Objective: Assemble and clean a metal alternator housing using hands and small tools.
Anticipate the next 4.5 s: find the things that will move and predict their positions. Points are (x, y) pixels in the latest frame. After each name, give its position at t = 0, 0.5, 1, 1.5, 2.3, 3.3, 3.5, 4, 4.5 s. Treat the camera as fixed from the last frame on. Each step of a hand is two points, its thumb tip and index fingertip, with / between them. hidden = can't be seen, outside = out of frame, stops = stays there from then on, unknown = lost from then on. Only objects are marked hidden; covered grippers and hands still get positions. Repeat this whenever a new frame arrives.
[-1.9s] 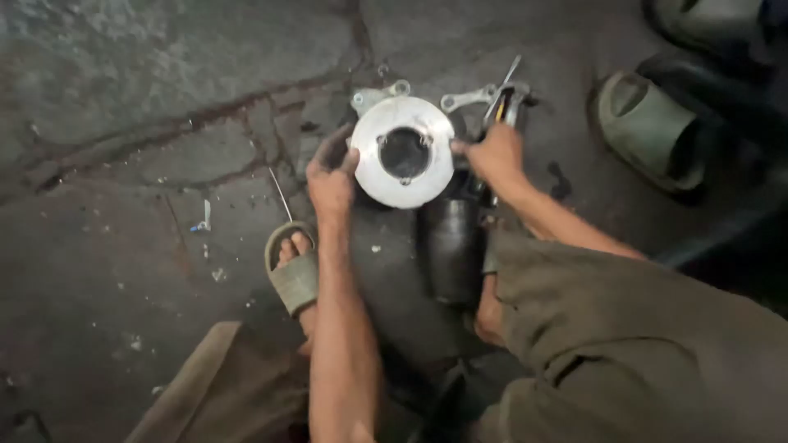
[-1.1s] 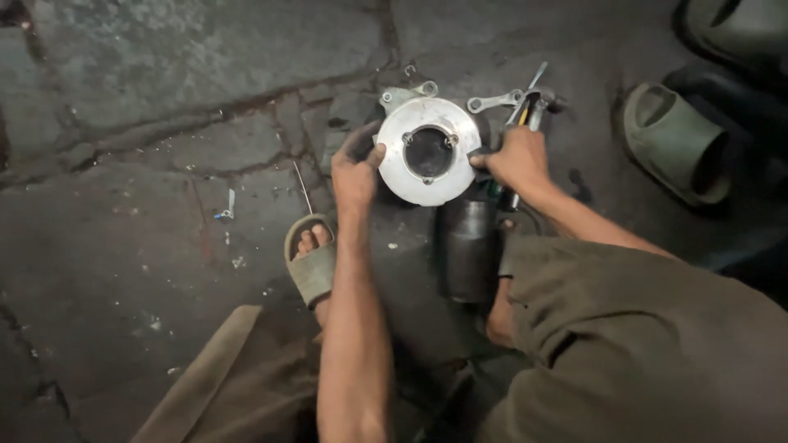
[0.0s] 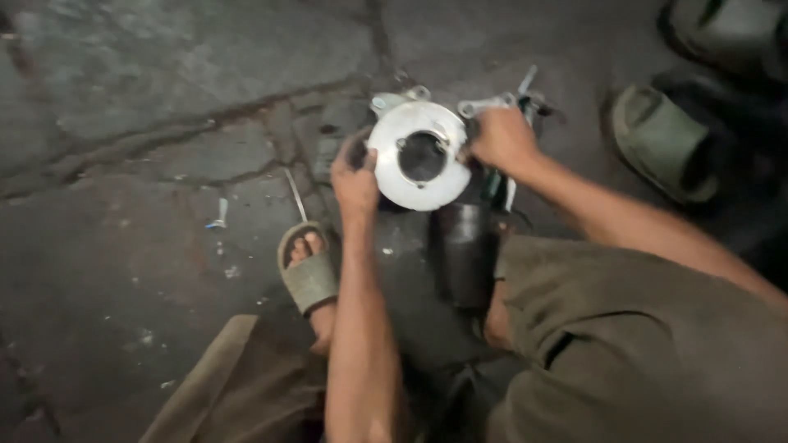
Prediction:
small dark piece of sandpaper: (467, 150) (453, 134) (455, 160) (455, 156) (424, 178) (431, 185) (418, 177) (424, 191) (434, 189)
left hand: (375, 151)/(367, 130) (370, 147)/(364, 126) (378, 149)/(370, 127) (374, 152)/(366, 130) (379, 140)/(371, 121) (376, 145)/(369, 129) (376, 137)/(367, 124) (386, 145)/(364, 153) (361, 169)/(357, 164)
right hand: (459, 163)/(477, 136) (448, 153)/(460, 127) (461, 181)/(462, 156) (457, 174)/(453, 154) (429, 174)/(425, 169) (439, 182)/(436, 178) (432, 168)/(434, 166) (443, 185)/(427, 177) (453, 195)/(434, 168)

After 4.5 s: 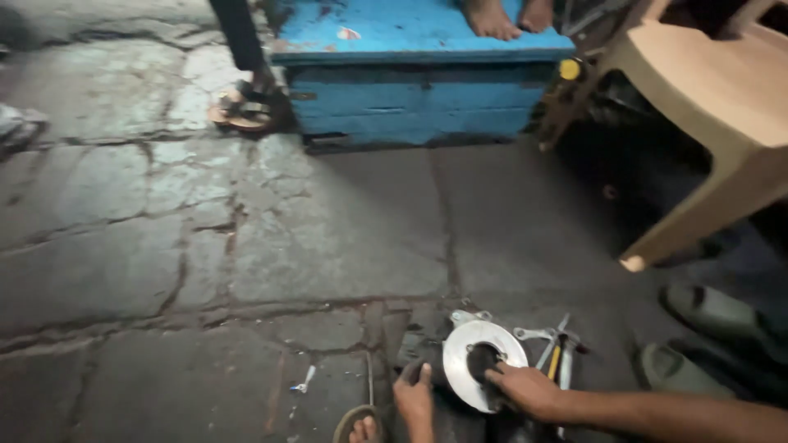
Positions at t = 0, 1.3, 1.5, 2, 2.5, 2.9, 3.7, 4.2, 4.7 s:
round silver metal housing plate with link arms: (484, 364) (476, 346) (476, 357) (479, 356) (473, 352) (465, 355) (471, 347) (462, 354) (469, 351)
small dark piece of sandpaper: (491, 391) (427, 347) (419, 344) (429, 350) (441, 360) (431, 338) (442, 361) (437, 336) (442, 371)
left hand: (427, 365)/(423, 362) (413, 360)/(416, 355) (445, 369)/(446, 348) (445, 397)/(450, 354) (449, 398)/(450, 352) (442, 396)/(443, 354) (454, 396)/(455, 351) (452, 400)/(444, 353) (456, 395)/(458, 358)
right hand: (509, 399)/(491, 372) (505, 362)/(502, 380) (493, 351)/(491, 370) (488, 355)/(483, 353) (499, 376)/(490, 369) (492, 376)/(488, 372) (489, 367)/(486, 367) (479, 358)/(488, 332) (482, 345)/(480, 335)

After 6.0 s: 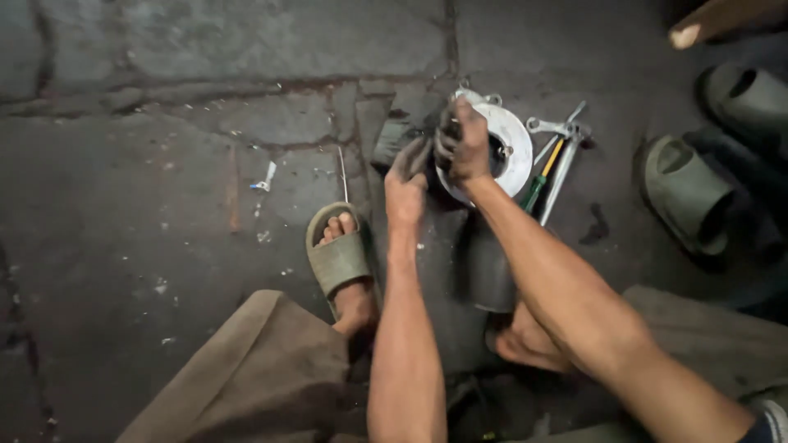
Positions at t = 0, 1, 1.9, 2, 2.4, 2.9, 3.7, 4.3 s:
round silver metal housing plate with link arms: (485, 153) (647, 344) (647, 344) (647, 344) (647, 344) (647, 344) (504, 160) (554, 209)
black hollow metal cylinder: (492, 265) (473, 285) (486, 294) stops
small dark piece of sandpaper: (446, 138) (513, 204) stops
left hand: (423, 178)/(420, 139) (418, 250)/(436, 250) (352, 229)/(375, 215) (342, 235)/(361, 222) (305, 233)/(316, 222) (341, 218)/(337, 209) (453, 172)/(432, 185) (461, 181)/(432, 188)
right hand: (466, 103)/(449, 125) (482, 261)/(501, 238) (539, 246)/(500, 257) (479, 308)/(444, 280) outside (562, 406)/(425, 408) (495, 149)/(504, 105) (526, 178)/(549, 158)

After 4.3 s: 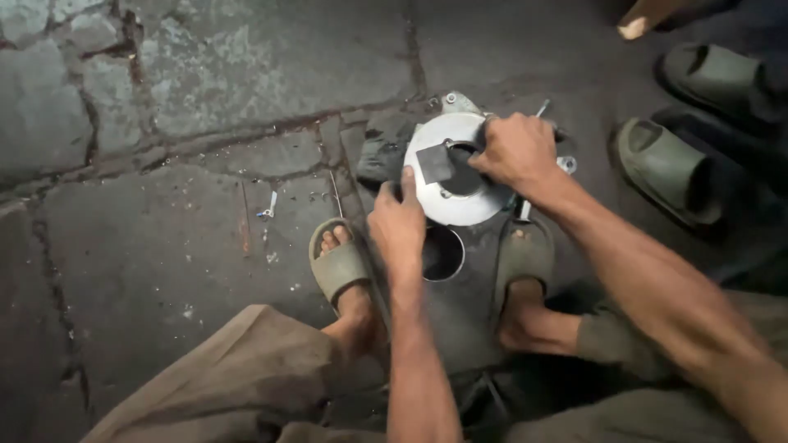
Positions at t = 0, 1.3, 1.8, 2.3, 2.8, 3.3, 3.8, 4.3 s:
round silver metal housing plate with link arms: (461, 169) (438, 248) (438, 244) (438, 260) (458, 265) (461, 276) (511, 352) (573, 292)
small dark piece of sandpaper: (435, 164) (416, 247) (417, 236) (428, 251) (533, 219) (528, 269) hidden hidden
left hand: (407, 169)/(394, 183) (374, 226)/(406, 204) (371, 227)/(409, 216) (368, 234)/(407, 215) (377, 227)/(404, 209) (383, 223)/(393, 215) (285, 233)/(351, 213) (429, 181)/(419, 175)
right hand: (474, 161)/(493, 141) (429, 275)/(421, 257) (432, 267)/(420, 243) (440, 278)/(425, 235) (503, 196)/(497, 199) (498, 225)/(502, 248) (534, 220)/(533, 229) (577, 297)/(575, 233)

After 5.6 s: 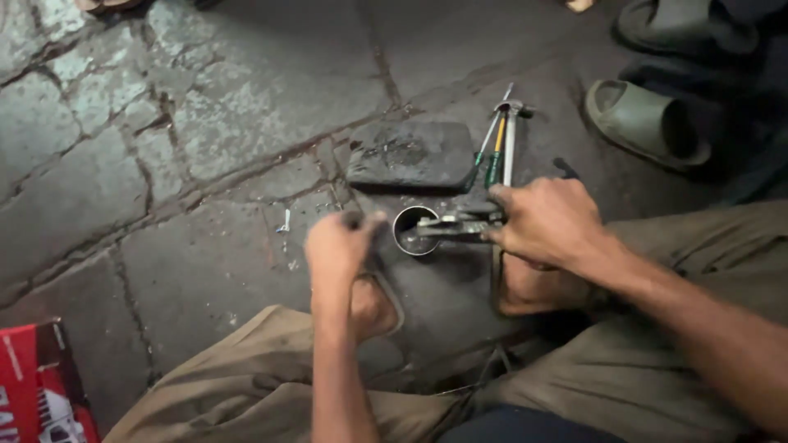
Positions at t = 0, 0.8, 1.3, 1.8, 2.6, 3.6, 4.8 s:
round silver metal housing plate with link arms: (468, 225) (411, 233) (425, 251) (446, 271) (442, 281) (452, 277) (484, 273)
left hand: (381, 217)/(358, 227) (339, 258)/(326, 258) (366, 222)/(397, 231) (392, 271)/(391, 271) (378, 271)/(383, 272) (423, 297)/(406, 286) (438, 300)/(434, 299)
right hand: (483, 239)/(491, 197) (456, 268)/(430, 245) (437, 262)/(427, 230) (474, 367)/(436, 325) (475, 363)/(431, 334) (479, 244)/(477, 230) (471, 301)/(475, 296)

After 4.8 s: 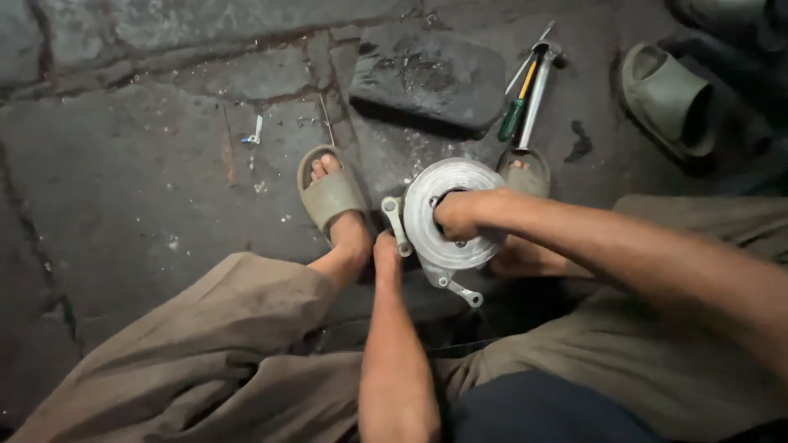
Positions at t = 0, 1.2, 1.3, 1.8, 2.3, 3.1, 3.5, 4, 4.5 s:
round silver metal housing plate with link arms: (458, 213) (473, 214) (473, 222) (476, 224) (464, 216) (453, 218) stops
left hand: (407, 235)/(400, 233) (410, 229)/(403, 237) (410, 231)/(403, 238) (405, 237)/(401, 240) (403, 230)/(397, 234) (356, 178)/(337, 185) (373, 162)/(353, 160) (378, 162)/(346, 159) (378, 163)/(357, 164)
right hand: (458, 239)/(461, 235) (539, 212)/(535, 208) (548, 225)/(543, 221) (559, 292)/(554, 285) (465, 240)/(463, 233) (454, 239)/(450, 227) (448, 223)/(445, 207) (434, 219)/(447, 212) (437, 220)/(443, 210)

